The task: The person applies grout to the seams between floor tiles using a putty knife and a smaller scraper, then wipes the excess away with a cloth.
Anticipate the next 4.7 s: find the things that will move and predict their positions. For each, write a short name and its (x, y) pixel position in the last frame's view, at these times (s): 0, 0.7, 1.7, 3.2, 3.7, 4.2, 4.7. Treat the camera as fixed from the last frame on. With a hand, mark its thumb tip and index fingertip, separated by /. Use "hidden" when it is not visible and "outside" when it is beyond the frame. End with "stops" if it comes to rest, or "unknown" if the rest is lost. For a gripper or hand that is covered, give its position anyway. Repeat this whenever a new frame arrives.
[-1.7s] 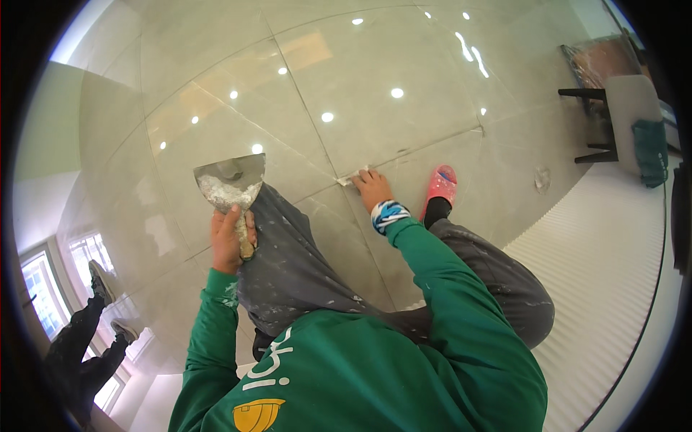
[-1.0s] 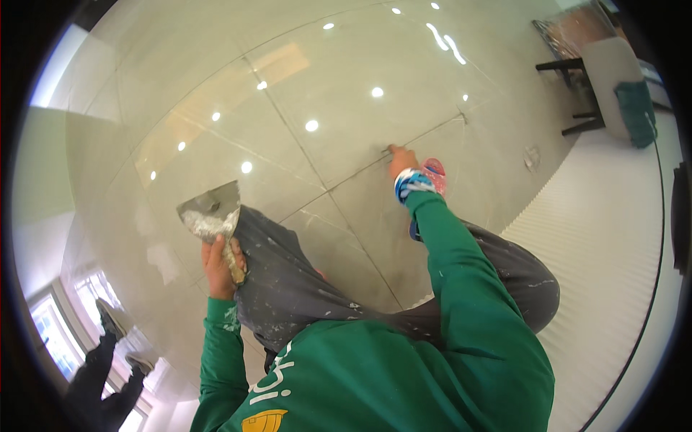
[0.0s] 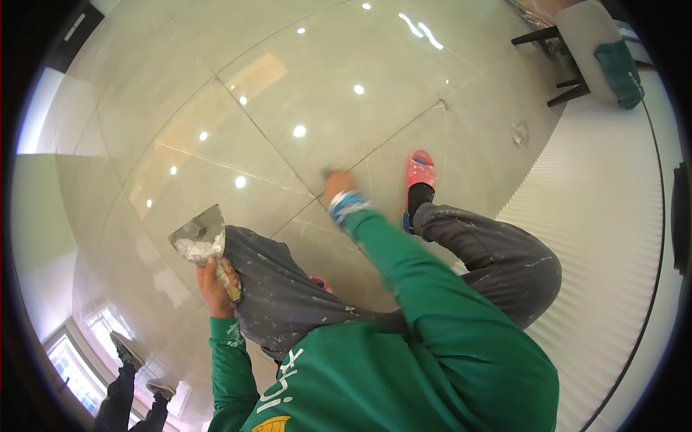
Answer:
wide putty knife with wooden handle: (203, 244) (213, 225) (317, 232) (380, 150) (385, 9) (307, 97) (332, 91)
small flat dark metal scraper: (328, 175) (310, 182) (612, 203) (575, 156) (556, 126) (494, 181) (490, 179)
left hand: (213, 258)/(217, 251) (215, 243)/(219, 238) (288, 266)/(319, 240) (369, 214)/(384, 197) (374, 50)/(369, 60) (307, 115)/(304, 124) (336, 109)/(328, 117)
right hand: (334, 182)/(338, 179) (313, 188)/(314, 184) (586, 264)/(610, 180) (579, 208)/(582, 151) (565, 149)/(554, 128) (499, 191)/(496, 181) (493, 188)/(491, 181)

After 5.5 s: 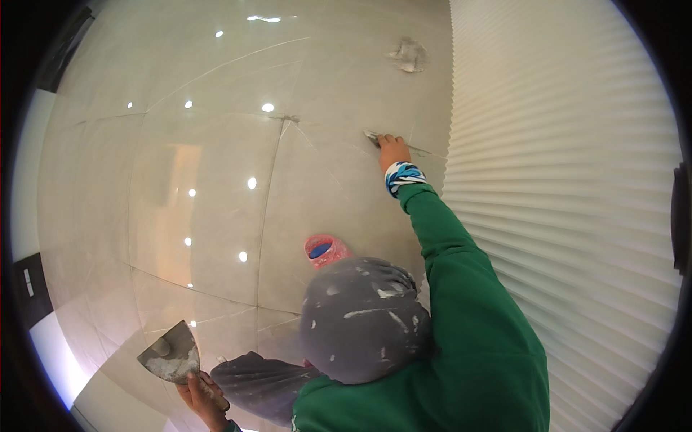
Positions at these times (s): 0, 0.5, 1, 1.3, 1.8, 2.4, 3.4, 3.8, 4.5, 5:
wide putty knife with wooden handle: (175, 359) (182, 376) (183, 378) (184, 375) (191, 383) (182, 349) (341, 408) (258, 419) (179, 408) (260, 245)
small flat dark metal scraper: (374, 138) (346, 147) (315, 145) (298, 141) (361, 144) (290, 106) (457, 407) outside outside (437, 147)
left hand: (187, 375)/(190, 372) (195, 386)/(198, 383) (195, 390)/(198, 388) (197, 387)/(199, 385) (203, 394)/(204, 390) (193, 366)/(195, 363) (282, 412)/(298, 422) outside/(263, 412) (205, 424)/(213, 415) (269, 262)/(274, 259)
right hand: (383, 149)/(380, 138) (357, 152)/(353, 141) (322, 151)/(321, 141) (306, 145)/(304, 136) (357, 153)/(359, 147) (284, 118)/(288, 121) (478, 404)/(425, 412) outside outside (441, 160)/(438, 157)

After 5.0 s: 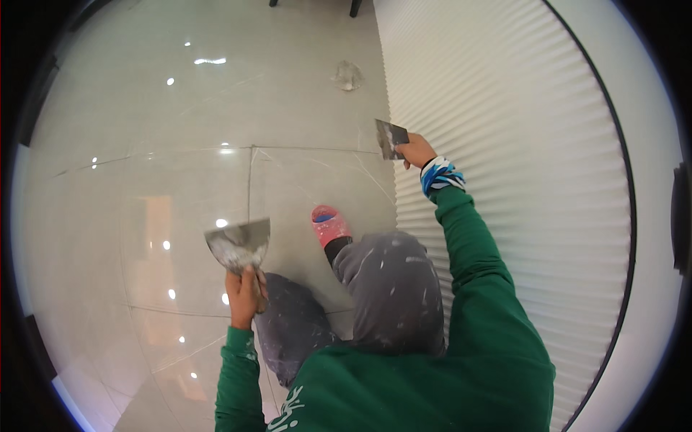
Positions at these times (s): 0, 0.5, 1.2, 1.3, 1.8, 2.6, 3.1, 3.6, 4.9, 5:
wide putty knife with wooden handle: (240, 251) (268, 236) (267, 242) (262, 247) (261, 236) (262, 234) (185, 311) (199, 375) outside outside
small flat dark metal scraper: (391, 139) (396, 144) (396, 142) (381, 151) (381, 142) (323, 141) (259, 237) outside outside outside
left hand: (251, 265)/(255, 264) (276, 245)/(279, 247) (273, 253)/(276, 254) (271, 254)/(273, 256) (269, 245)/(271, 246) (263, 241)/(270, 242) (188, 339)/(207, 330) (217, 394)/(176, 387) outside outside
right hand: (398, 149)/(395, 149) (394, 151)/(398, 151) (389, 152)/(392, 152) (384, 155)/(386, 155) (381, 149)/(383, 150) (333, 150)/(329, 149) (288, 234)/(238, 230) outside outside outside

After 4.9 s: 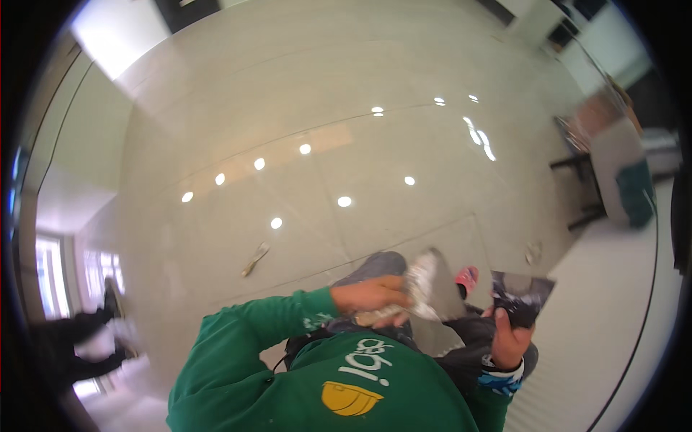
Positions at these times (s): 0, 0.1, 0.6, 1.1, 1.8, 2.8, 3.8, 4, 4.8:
wide putty knife with wooden handle: (429, 292) (412, 307) (411, 291) (390, 267) (463, 185) (497, 174) (555, 159) (563, 147) (540, 122)
small flat dark metal scraper: (520, 297) (484, 305) (435, 312) (476, 270) (505, 193) (518, 166) (553, 158) (562, 147) (535, 129)
crumpled whitish cloth: (533, 253) (533, 253) (533, 253) (533, 253) (533, 253) (533, 253) (533, 253) (533, 253) (524, 206)
left hand: (405, 299)/(404, 308) (397, 315)/(396, 328) (383, 313)/(401, 282) (381, 283)/(385, 284) (462, 203)/(459, 211) (499, 183)/(495, 184) (561, 178)/(556, 179) (565, 167)/(560, 168) (546, 134)/(542, 135)
right hand: (495, 312)/(499, 296) (469, 316)/(477, 296) (443, 324)/(440, 300) (475, 292)/(475, 259) (514, 216)/(504, 195) (521, 174)/(520, 163) (558, 192)/(553, 177) (548, 211)/(549, 206) (534, 198)/(538, 195)

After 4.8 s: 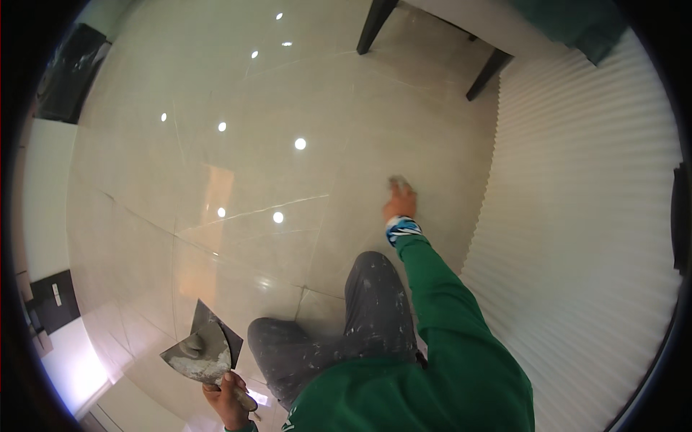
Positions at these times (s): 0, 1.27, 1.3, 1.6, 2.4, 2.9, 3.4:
wide putty knife with wooden handle: (202, 357) (210, 425) (210, 430) (214, 431) (210, 425) (205, 423) outside
small flat dark metal scraper: (216, 328) (208, 403) (207, 407) (209, 408) (206, 403) (202, 400) (213, 412)
crumpled whitish cloth: (398, 186) (307, 304) (308, 304) (310, 282) (314, 269) (297, 291) (388, 300)
left hand: (224, 373)/(225, 375) (227, 430)/(226, 425) outside/(225, 427) outside (224, 429)/(223, 424) (222, 431)/(220, 426) outside
right hand: (392, 196)/(398, 177) (304, 314)/(306, 305) (305, 313)/(308, 306) (307, 299)/(309, 292) (309, 285)/(308, 275) (300, 304)/(295, 294) (343, 317)/(340, 291)

